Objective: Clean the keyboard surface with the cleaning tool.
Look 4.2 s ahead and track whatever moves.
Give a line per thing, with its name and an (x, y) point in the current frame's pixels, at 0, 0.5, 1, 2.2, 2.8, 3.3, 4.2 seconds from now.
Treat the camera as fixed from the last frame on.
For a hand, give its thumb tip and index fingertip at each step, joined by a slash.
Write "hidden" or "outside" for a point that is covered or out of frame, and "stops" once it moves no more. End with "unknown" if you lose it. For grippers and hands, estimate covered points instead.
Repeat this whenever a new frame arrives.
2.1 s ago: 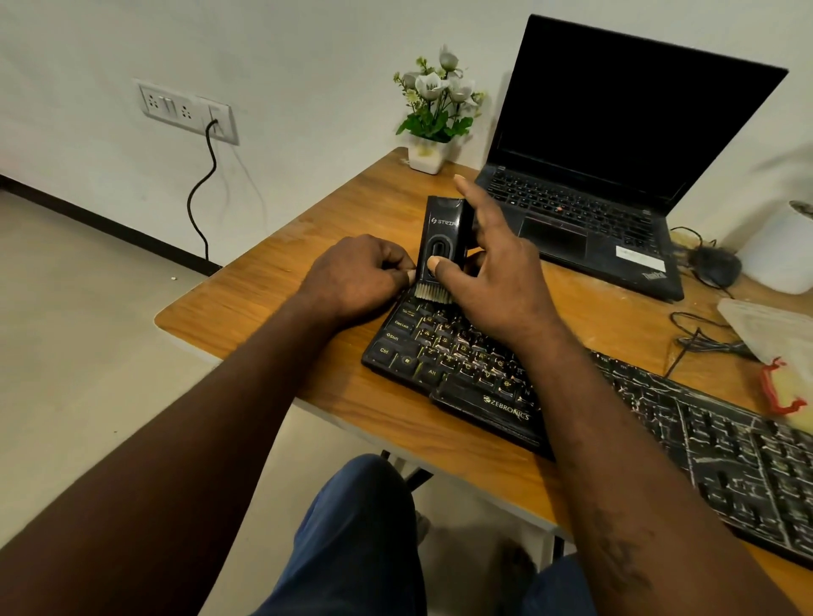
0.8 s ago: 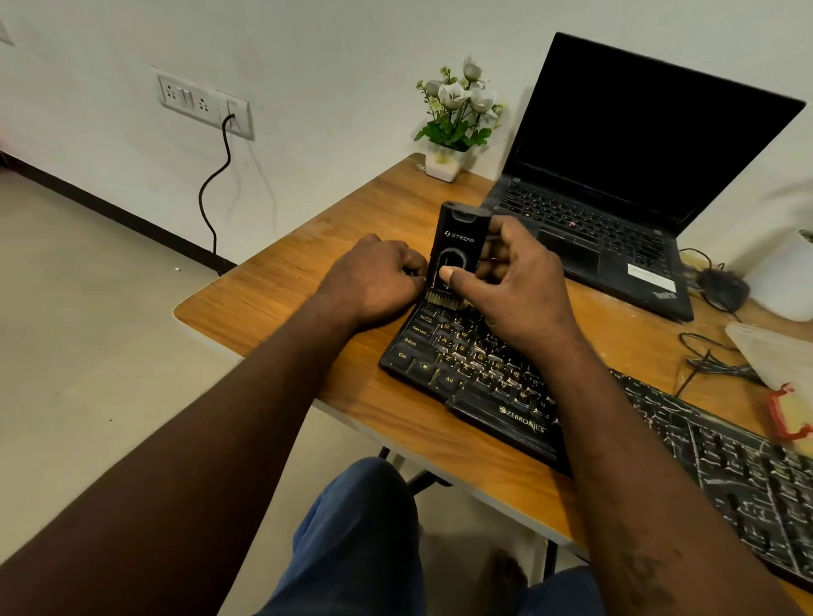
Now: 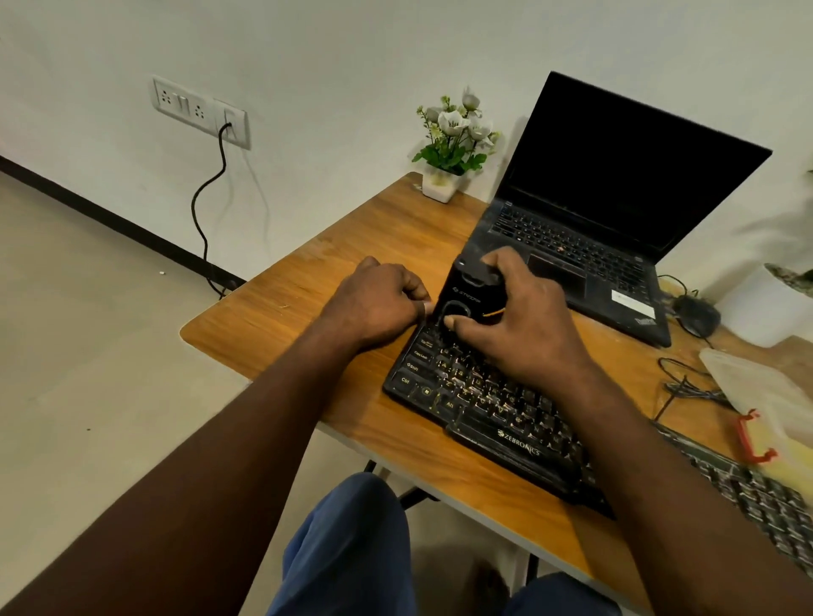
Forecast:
black keyboard cleaning brush: (470, 296) (471, 288) (509, 292) (495, 289) (509, 290) (479, 297) (464, 286)
left hand: (428, 300)/(424, 306) (428, 298)/(433, 304) stops
right hand: (448, 319)/(474, 269) (450, 316)/(475, 267) (491, 310)/(516, 270) (483, 311)/(502, 268) (494, 317)/(509, 262) (475, 321)/(484, 262) (460, 308)/(472, 259)

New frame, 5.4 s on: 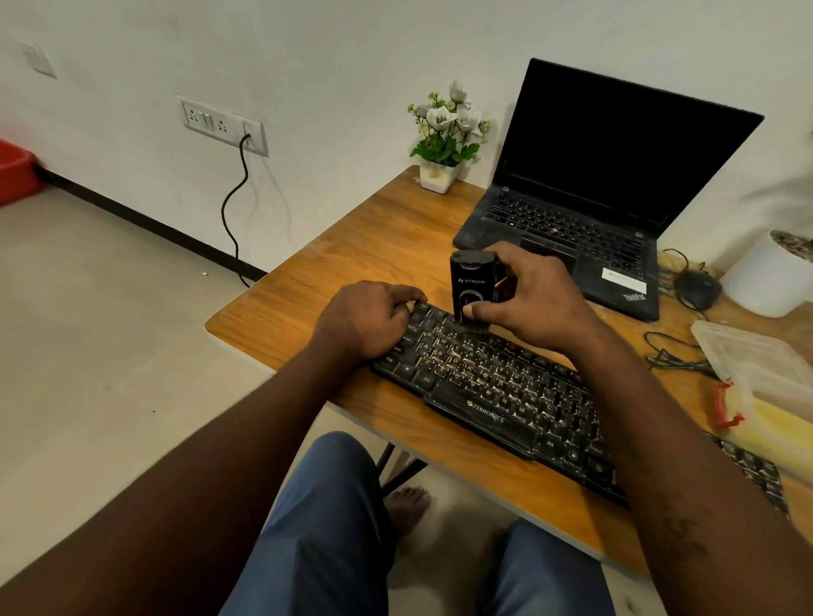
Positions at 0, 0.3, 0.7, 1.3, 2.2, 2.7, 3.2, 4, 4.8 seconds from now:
black keyboard cleaning brush: (474, 287) (483, 287) (482, 295) (509, 301) (550, 339) (501, 325) (487, 319) (537, 335) (555, 315)
left hand: (405, 300)/(422, 292) (404, 300)/(420, 290) (406, 300)/(421, 291) (407, 299)/(421, 291) (405, 299)/(420, 289) (405, 298)/(418, 290) (406, 300)/(421, 292) (453, 317)/(438, 296) (493, 413)/(475, 332)
right hand: (471, 310)/(478, 259) (479, 310)/(488, 264) (481, 318)/(485, 267) (503, 325)/(512, 278) (533, 368)/(551, 328) (487, 349)/(503, 313) (476, 343)/(492, 302) (523, 360)/(542, 315) (541, 338)/(565, 289)

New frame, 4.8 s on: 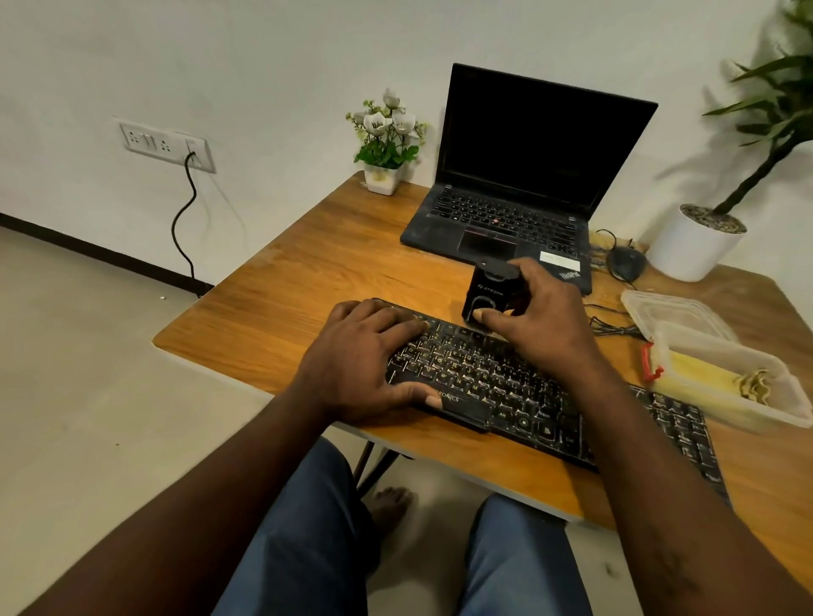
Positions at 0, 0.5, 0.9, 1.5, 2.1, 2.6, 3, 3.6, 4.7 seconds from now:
black keyboard cleaning brush: (490, 295) (471, 292) (469, 292) (452, 293) (438, 288) (493, 300) (477, 300) (484, 303) (501, 304)
left hand: (439, 390)/(421, 319) (437, 395)/(421, 317) (436, 381)/(420, 317) (428, 344)/(404, 301) (426, 341)/(397, 279) (435, 356)/(405, 298) (469, 374)/(433, 326) (469, 376)/(438, 328) (470, 376)/(439, 330)
right hand: (480, 317)/(496, 270) (467, 315)/(471, 266) (465, 314)/(470, 269) (447, 313)/(454, 269) (432, 308)/(440, 261) (483, 323)/(497, 273) (470, 321)/(477, 274) (482, 326)/(484, 275) (497, 326)/(504, 274)

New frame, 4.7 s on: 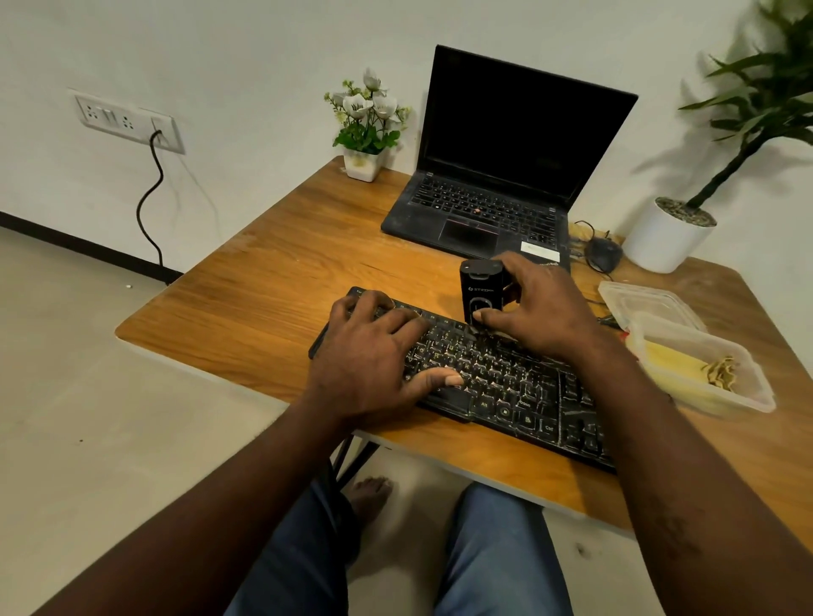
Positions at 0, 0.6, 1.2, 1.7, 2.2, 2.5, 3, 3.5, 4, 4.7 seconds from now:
black keyboard cleaning brush: (483, 293) (479, 291) (473, 279) (454, 279) (471, 288) (437, 274) (511, 303) (421, 268) (516, 293) (426, 277)
right hand: (479, 316)/(486, 263) (474, 314)/(482, 264) (465, 299)/(476, 257) (449, 294)/(455, 261) (466, 302)/(472, 269) (430, 289)/(438, 256) (511, 322)/(509, 288) (416, 284)/(425, 251) (513, 314)/(514, 278) (426, 296)/(429, 254)

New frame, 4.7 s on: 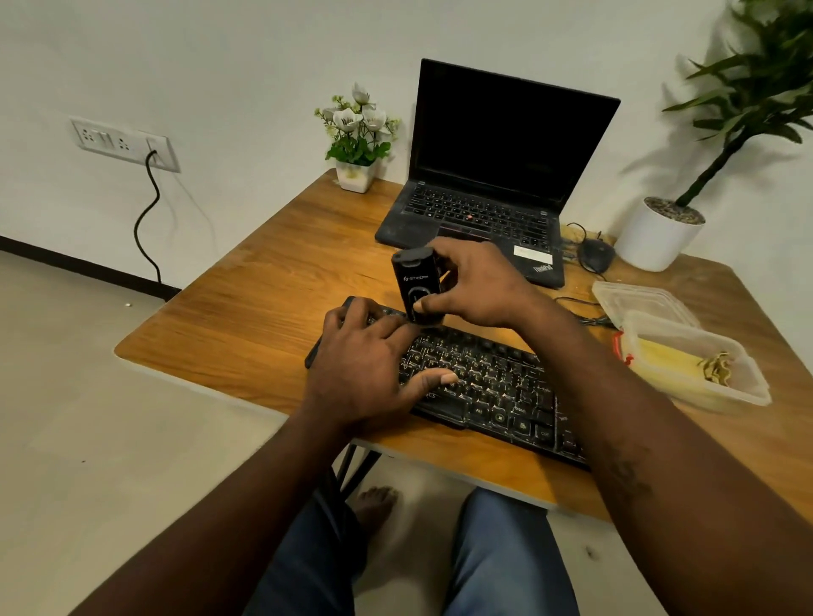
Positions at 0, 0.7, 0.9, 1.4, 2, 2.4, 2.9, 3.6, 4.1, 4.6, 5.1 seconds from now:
black keyboard cleaning brush: (419, 285) (478, 287) (506, 295) (496, 293) (495, 303) (494, 298) (516, 298) (503, 317) (490, 316) (587, 344) (536, 332)
left hand: (446, 366)/(412, 326) (445, 367)/(411, 329) (462, 380)/(428, 334) (472, 382)/(437, 335) (472, 382)/(437, 336) (471, 382)/(436, 337) (470, 383)/(435, 338) (503, 401)/(470, 341) (503, 399)/(462, 346) (503, 397)/(459, 349) (504, 395)/(452, 357)
right hand: (420, 303)/(422, 261) (470, 301)/(484, 262) (497, 312)/(510, 273) (489, 307)/(505, 267) (493, 325)/(498, 275) (492, 318)/(500, 270) (506, 317)/(518, 269) (501, 336)/(503, 286) (487, 342)/(489, 291) (571, 375)/(584, 331) (524, 361)/(533, 312)

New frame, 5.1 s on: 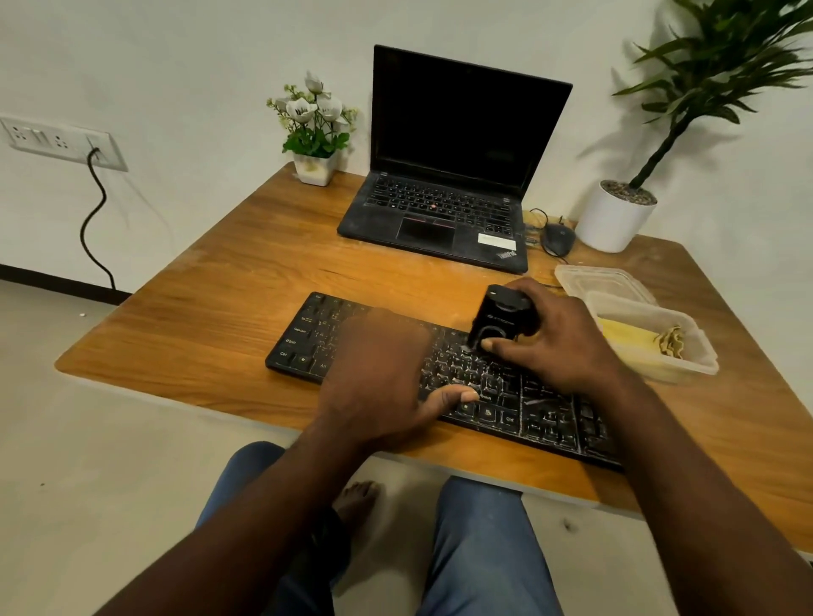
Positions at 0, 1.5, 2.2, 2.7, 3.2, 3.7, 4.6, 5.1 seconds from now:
black keyboard cleaning brush: (499, 318) (459, 292) (490, 300) (515, 293) (501, 309) (492, 293) (471, 292) (474, 300)
right hand: (489, 347)/(496, 298) (457, 311)/(460, 278) (485, 321)/(491, 279) (506, 314)/(514, 264) (496, 333)/(498, 285) (482, 314)/(492, 264) (463, 314)/(472, 264) (471, 322)/(472, 277)

